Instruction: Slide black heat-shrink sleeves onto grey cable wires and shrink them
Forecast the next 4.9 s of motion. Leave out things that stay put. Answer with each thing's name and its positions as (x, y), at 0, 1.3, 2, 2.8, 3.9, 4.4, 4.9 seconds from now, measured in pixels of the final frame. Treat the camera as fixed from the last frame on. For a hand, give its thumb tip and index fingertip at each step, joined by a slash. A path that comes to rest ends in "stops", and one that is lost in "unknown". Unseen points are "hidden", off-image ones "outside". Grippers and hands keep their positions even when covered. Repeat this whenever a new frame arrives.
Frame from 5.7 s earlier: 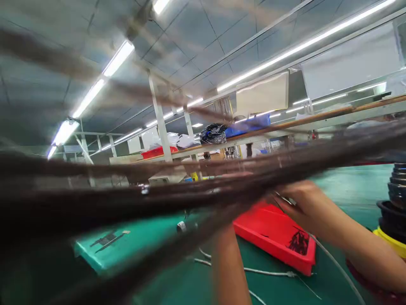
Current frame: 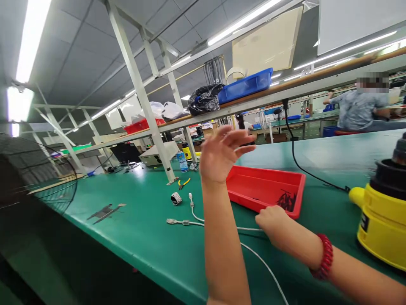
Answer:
grey cable with connector: (249, 229) (247, 227) (267, 258) (248, 230) (294, 174) (262, 159) (248, 197)
left hand: (238, 135)/(260, 133) (251, 156)/(254, 164) (287, 169)/(291, 177) (264, 163)/(266, 165) (312, 177)/(314, 187) (274, 129)/(306, 139) (283, 130)/(278, 150)
right hand: (274, 230)/(265, 232) (281, 183)/(278, 185) (269, 197)/(269, 200) (272, 247)/(264, 244) unknown

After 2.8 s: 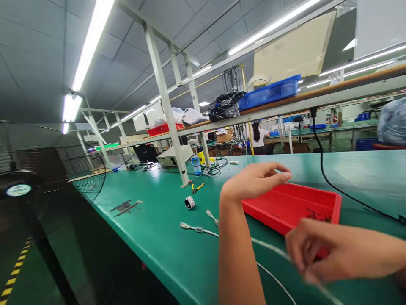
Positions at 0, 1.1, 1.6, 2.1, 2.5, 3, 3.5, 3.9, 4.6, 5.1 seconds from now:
grey cable with connector: (273, 248) (335, 192) (299, 172) (282, 214) (304, 215) (325, 217) (334, 219) (329, 220) stops
black heat-shrink sleeve: hidden hidden hidden (388, 148) outside outside outside outside stops
left hand: (294, 175)/(294, 177) (359, 197)/(360, 210) (313, 139)/(356, 153) (326, 141)/(317, 162) (342, 151)/(353, 170) (346, 153)/(357, 164) (353, 155)/(364, 162) (347, 155)/(357, 160) (345, 154)/(362, 159) (346, 155)/(366, 161)

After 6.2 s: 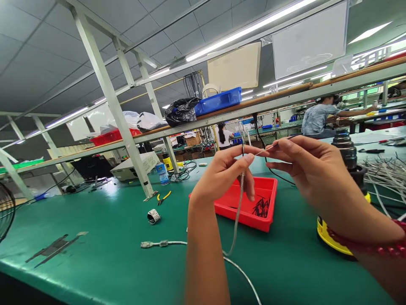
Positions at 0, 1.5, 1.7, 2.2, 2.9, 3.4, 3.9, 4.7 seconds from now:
grey cable with connector: (238, 213) (246, 217) (245, 218) (247, 217) (237, 219) (238, 218) (234, 218) (233, 209)
black heat-shrink sleeve: (279, 144) (270, 150) (270, 152) (271, 149) (263, 148) (265, 153) (279, 154) (262, 136)
left hand: (257, 155)/(272, 154) (261, 169)/(256, 167) (262, 171)/(258, 168) (266, 163)/(261, 164) (263, 167)/(264, 170) (262, 165)/(262, 166) (267, 166)/(269, 166) (263, 161)/(263, 143)
right hand: (278, 141)/(276, 148) (260, 158)/(262, 160) (256, 163)/(261, 163) (259, 157)/(262, 159) (262, 158)/(260, 165) (267, 150)/(263, 160) (270, 150)/(268, 152) (260, 159)/(263, 170)

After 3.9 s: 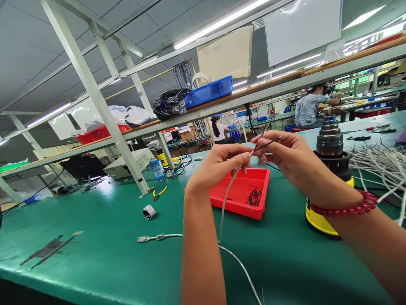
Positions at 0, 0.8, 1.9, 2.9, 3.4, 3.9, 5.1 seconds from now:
grey cable with connector: (223, 210) (221, 201) (227, 199) (231, 200) (230, 204) (229, 205) (224, 203)
black heat-shrink sleeve: (267, 144) (249, 126) (264, 128) (258, 141) (270, 133) (268, 133) (251, 126)
left hand: (255, 157)/(258, 157) (250, 152)/(251, 133) (261, 150)/(258, 147) (259, 149)/(257, 147) (260, 150)/(257, 147) (260, 150)/(257, 147) (250, 140)/(246, 141)
right hand: (257, 140)/(256, 142) (247, 150)/(251, 161) (254, 142)/(250, 136) (259, 134)/(239, 134) (267, 135)/(256, 116) unknown

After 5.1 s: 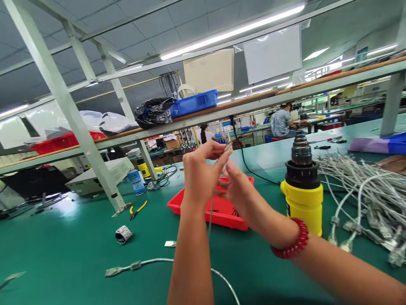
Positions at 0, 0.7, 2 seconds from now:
grey cable with connector: (211, 220) (238, 216) (241, 212)
black heat-shrink sleeve: (235, 140) (302, 119) (299, 128)
left hand: (235, 153)/(231, 154) (289, 126)/(285, 130) (289, 133)/(283, 136)
right hand: (222, 165)/(212, 160) (249, 127)/(244, 128) (249, 129)/(243, 131)

